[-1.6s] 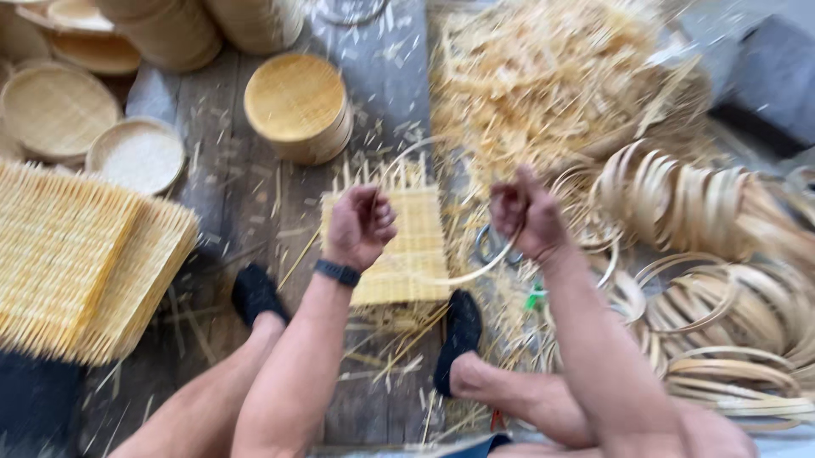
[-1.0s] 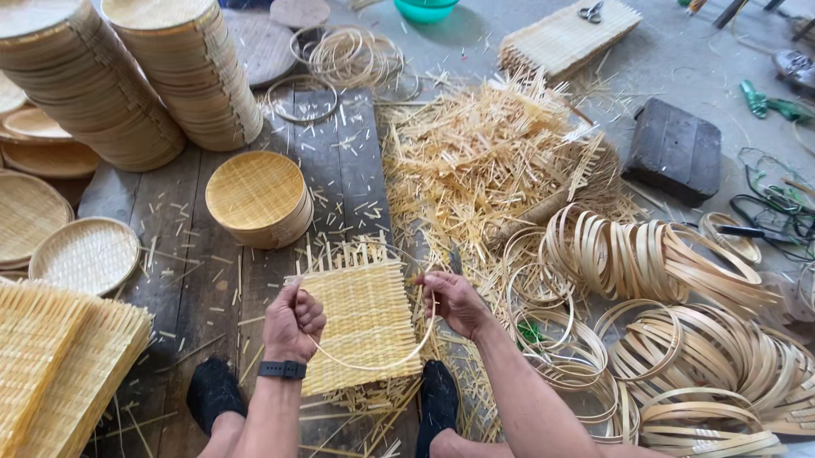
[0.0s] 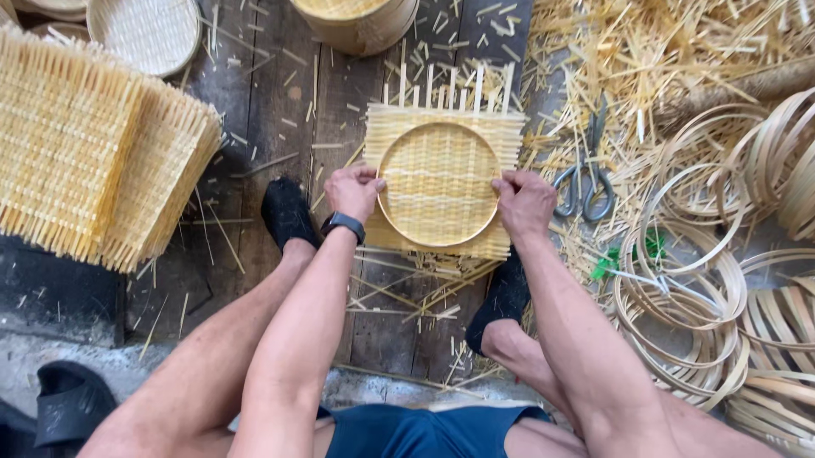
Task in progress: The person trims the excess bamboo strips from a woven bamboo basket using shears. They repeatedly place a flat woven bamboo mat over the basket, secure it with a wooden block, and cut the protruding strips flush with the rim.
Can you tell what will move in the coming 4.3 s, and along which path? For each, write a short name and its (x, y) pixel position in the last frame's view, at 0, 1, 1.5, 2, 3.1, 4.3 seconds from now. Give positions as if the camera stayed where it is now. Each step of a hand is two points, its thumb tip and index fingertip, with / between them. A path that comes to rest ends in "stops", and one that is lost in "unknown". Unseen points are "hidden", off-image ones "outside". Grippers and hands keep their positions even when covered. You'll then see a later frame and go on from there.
thin bamboo hoop: (439, 183) (446, 182) (450, 179) (455, 181) (463, 199) (465, 205)
woven bamboo mat / tray base: (439, 181) (439, 181) (457, 176) (461, 184) (462, 207) (453, 211)
left hand: (379, 180)/(374, 170) (389, 180)/(383, 172) (426, 132)/(420, 112) (455, 124)/(452, 121) (475, 124)/(460, 144) (428, 153)/(422, 167)
right hand: (496, 180)/(503, 173) (502, 183)/(508, 175) (422, 229)/(433, 168) (410, 238)/(419, 192) (488, 137)/(485, 151) (455, 127)/(467, 137)

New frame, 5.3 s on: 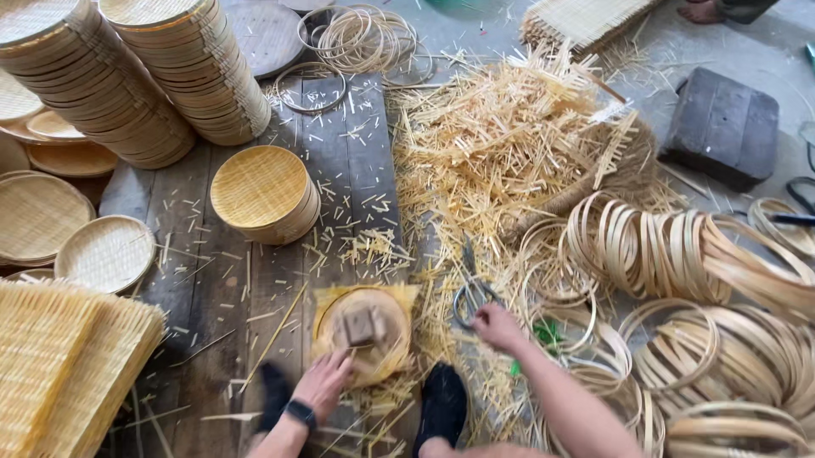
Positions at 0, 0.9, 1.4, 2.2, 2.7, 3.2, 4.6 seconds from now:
round wooden mold block: (362, 331) (352, 337) (355, 344) (364, 357) (364, 348) (357, 344) (358, 354)
metal shears: (472, 288) (463, 342) (412, 327) (410, 321) (428, 322) (420, 317) (408, 322)
left hand: (342, 379)/(353, 364) (374, 359)/(358, 308) (370, 360)/(332, 306) (357, 377)/(368, 312) (359, 373)/(360, 308) (380, 364)/(359, 307) (372, 378)/(381, 319)
right hand: (475, 326)/(481, 321) (447, 350)/(463, 347) (425, 333)/(438, 315) (432, 318)/(439, 308) (437, 315)/(444, 311) (431, 313)/(439, 307) (433, 329)/(439, 320)

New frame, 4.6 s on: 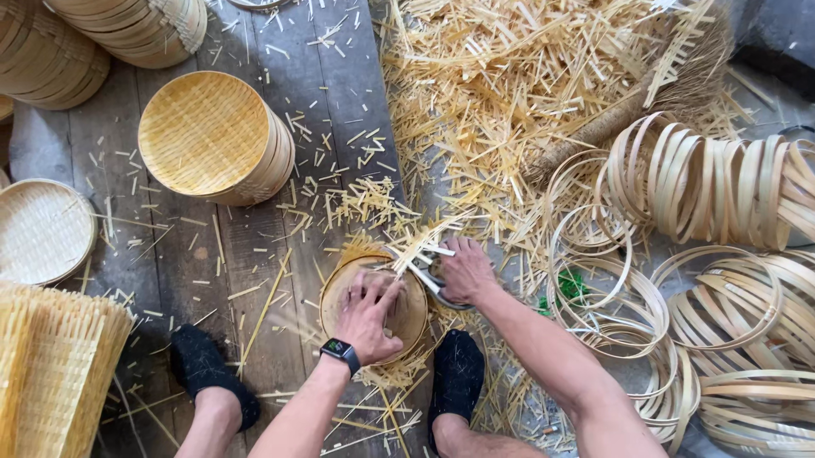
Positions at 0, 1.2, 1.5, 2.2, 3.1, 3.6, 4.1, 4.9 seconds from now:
thin bamboo hoop: (373, 309) (370, 311) (363, 314) (380, 315) (366, 318) (369, 316) (383, 326) (383, 313)
woven bamboo mat / tray base: (373, 309) (370, 311) (363, 314) (380, 315) (366, 318) (369, 316) (383, 326) (383, 313)
round wooden mold block: (376, 308) (378, 314) (370, 315) (379, 320) (373, 319) (375, 316) (379, 328) (383, 314)
metal shears: (430, 266) (417, 268) (440, 244) (490, 249) (460, 288) (456, 270) (508, 252) (508, 252)
left hand: (393, 342)/(399, 277) (369, 333)/(396, 296) (367, 341)/(398, 302) (393, 269)/(386, 263) (404, 332)/(378, 281) (403, 336)/(378, 286) (393, 274)/(388, 266) (342, 293)/(335, 290)
right hand: (459, 274)/(466, 264) (442, 279)/(454, 251) (465, 256)/(465, 249) (415, 298)/(420, 293) (469, 304)/(487, 293) (472, 287)/(486, 283) (425, 307)/(429, 303) (434, 308)/(441, 303)

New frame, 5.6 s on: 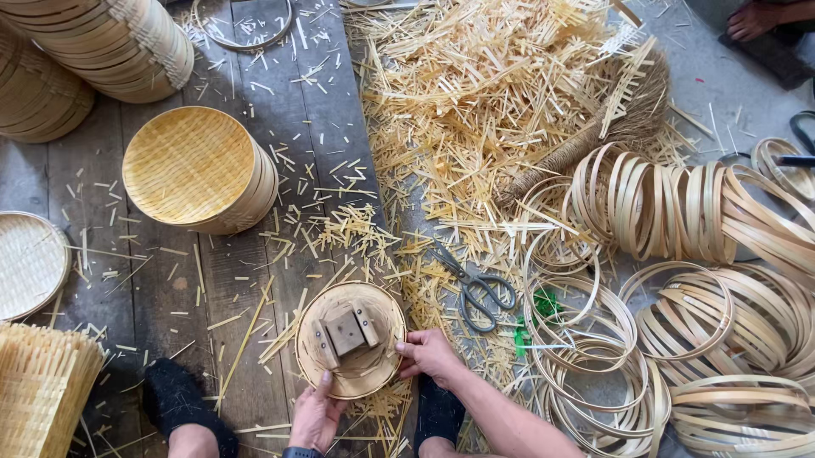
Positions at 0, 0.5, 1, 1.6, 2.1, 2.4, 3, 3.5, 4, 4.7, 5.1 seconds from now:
thin bamboo hoop: (350, 340) (338, 344) (333, 332) (336, 342) (328, 307) (265, 211) (150, 177) (97, 196) stops
woven bamboo mat / tray base: (350, 340) (338, 344) (333, 332) (336, 342) (328, 307) (265, 211) (150, 177) (97, 196) stops
round wooden mold block: (348, 335) (341, 338) (358, 335) (457, 298) (461, 305) (454, 305) (449, 304) (407, 307) (318, 367) (277, 390) (277, 390)
left hand: (325, 374)/(331, 374) (323, 379)/(325, 376) (317, 337)/(314, 315) (283, 311)/(271, 313) (359, 358)/(365, 337) (277, 281)/(287, 267) (194, 232)/(203, 217) (292, 262)/(268, 244) (229, 340)/(187, 311) outside outside
right hand: (398, 345)/(394, 349) (390, 343)/(398, 333) (355, 343)/(368, 306) (450, 311)/(489, 283) (446, 314)/(478, 278) (448, 313)/(479, 276) (451, 310)/(480, 274) (450, 302)/(454, 274) (393, 318)/(411, 327) (413, 320)/(408, 331) (407, 326)/(402, 336)

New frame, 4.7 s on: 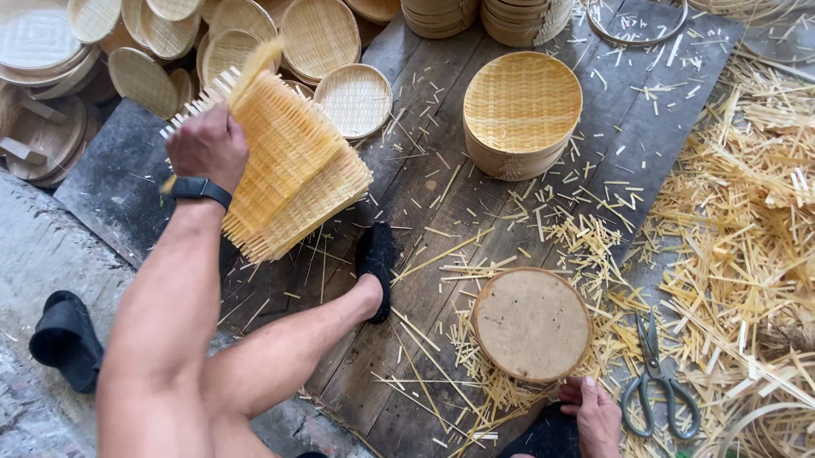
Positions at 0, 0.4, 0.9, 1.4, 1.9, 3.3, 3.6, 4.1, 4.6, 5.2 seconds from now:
square woven bamboo mat: (229, 108) (298, 151) (296, 148) (295, 149) (298, 142) (304, 141) (300, 138) (297, 139) (530, 228) (507, 311)
left hand: (231, 115)/(234, 121) (335, 230)/(309, 162) (319, 228)/(293, 169) (328, 218)/(288, 158) (334, 217)/(298, 166) (327, 206)/(303, 156) (337, 210)/(312, 165) (326, 200)/(319, 165) (458, 271)/(484, 260) (472, 282)/(469, 276)
right hand: (587, 377)/(569, 378) (581, 375)/(564, 376) (574, 370)/(561, 371) (570, 371)/(560, 370) (566, 369)/(558, 369) (566, 367)/(559, 367) (565, 366)/(558, 366) (563, 366)/(555, 365) (628, 360)/(588, 345) (562, 343)/(566, 337)

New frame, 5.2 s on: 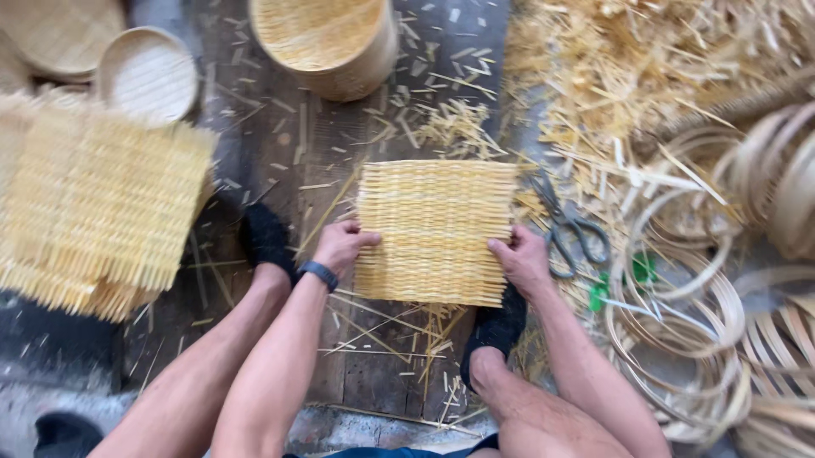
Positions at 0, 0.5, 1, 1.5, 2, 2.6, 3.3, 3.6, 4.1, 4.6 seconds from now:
square woven bamboo mat: (436, 233) (415, 233) (438, 233) stops
thin bamboo hoop: hidden (691, 319) (790, 284) (542, 275) (460, 190) (436, 214) (433, 224) (435, 228) (442, 234) (438, 242)
left hand: (376, 237)/(373, 230) (368, 235)/(341, 212) (454, 213)/(461, 195) (445, 205)/(455, 234) (361, 209)/(380, 224) (346, 173)/(353, 198) (381, 219)/(374, 212) (384, 227)/(376, 222) (388, 234)/(381, 227) (424, 200)/(418, 179)
right hand: (483, 240)/(486, 231) (620, 271)/(643, 268) outside (687, 209)/(648, 244) (602, 173)/(542, 197) (535, 178)/(513, 204) (491, 225)/(495, 217) (493, 222)/(496, 213) (498, 225)/(502, 217) (431, 274)/(442, 220)

